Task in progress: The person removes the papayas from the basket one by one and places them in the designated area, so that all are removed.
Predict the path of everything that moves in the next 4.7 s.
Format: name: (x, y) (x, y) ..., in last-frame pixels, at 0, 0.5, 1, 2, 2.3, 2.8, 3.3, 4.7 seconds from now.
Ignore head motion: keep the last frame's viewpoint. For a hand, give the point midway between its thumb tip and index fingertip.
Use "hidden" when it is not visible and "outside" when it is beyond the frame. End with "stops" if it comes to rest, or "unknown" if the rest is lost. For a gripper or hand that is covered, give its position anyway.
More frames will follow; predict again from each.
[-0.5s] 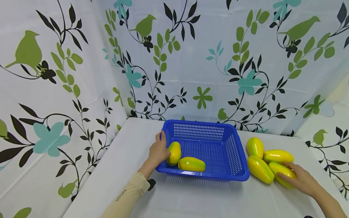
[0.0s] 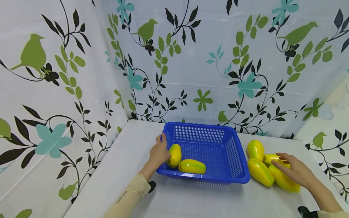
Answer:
right hand: (271, 158) (256, 150) (241, 145) (206, 140) (197, 140) (184, 144) (180, 153) (184, 163)

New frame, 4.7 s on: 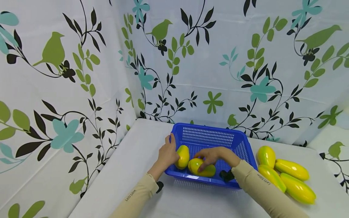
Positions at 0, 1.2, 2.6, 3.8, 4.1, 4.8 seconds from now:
yellow-green papaya: (202, 168) (235, 146) (293, 184) (283, 196) (283, 195) (288, 199)
right hand: (193, 165) (228, 144) (285, 183) (274, 193) (274, 192) (261, 174)

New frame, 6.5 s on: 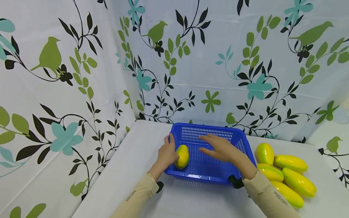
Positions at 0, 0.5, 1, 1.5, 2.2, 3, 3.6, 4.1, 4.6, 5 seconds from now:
yellow-green papaya: (182, 156) (182, 156) (182, 157) (185, 156) (190, 154) (205, 149) (226, 152) (246, 158) (265, 165) (281, 177)
right hand: (196, 144) (183, 147) (176, 153) (173, 155) (180, 153) (195, 149) (217, 153) (236, 158) (253, 163) (268, 174)

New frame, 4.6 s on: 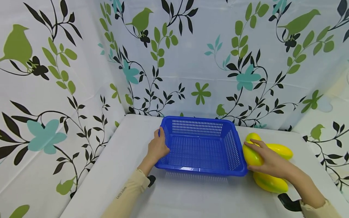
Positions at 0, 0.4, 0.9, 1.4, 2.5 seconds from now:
yellow-green papaya: (253, 156) (268, 166) (287, 179) (294, 186) (288, 193)
right hand: (242, 155) (256, 164) (274, 176) (281, 179) (275, 185)

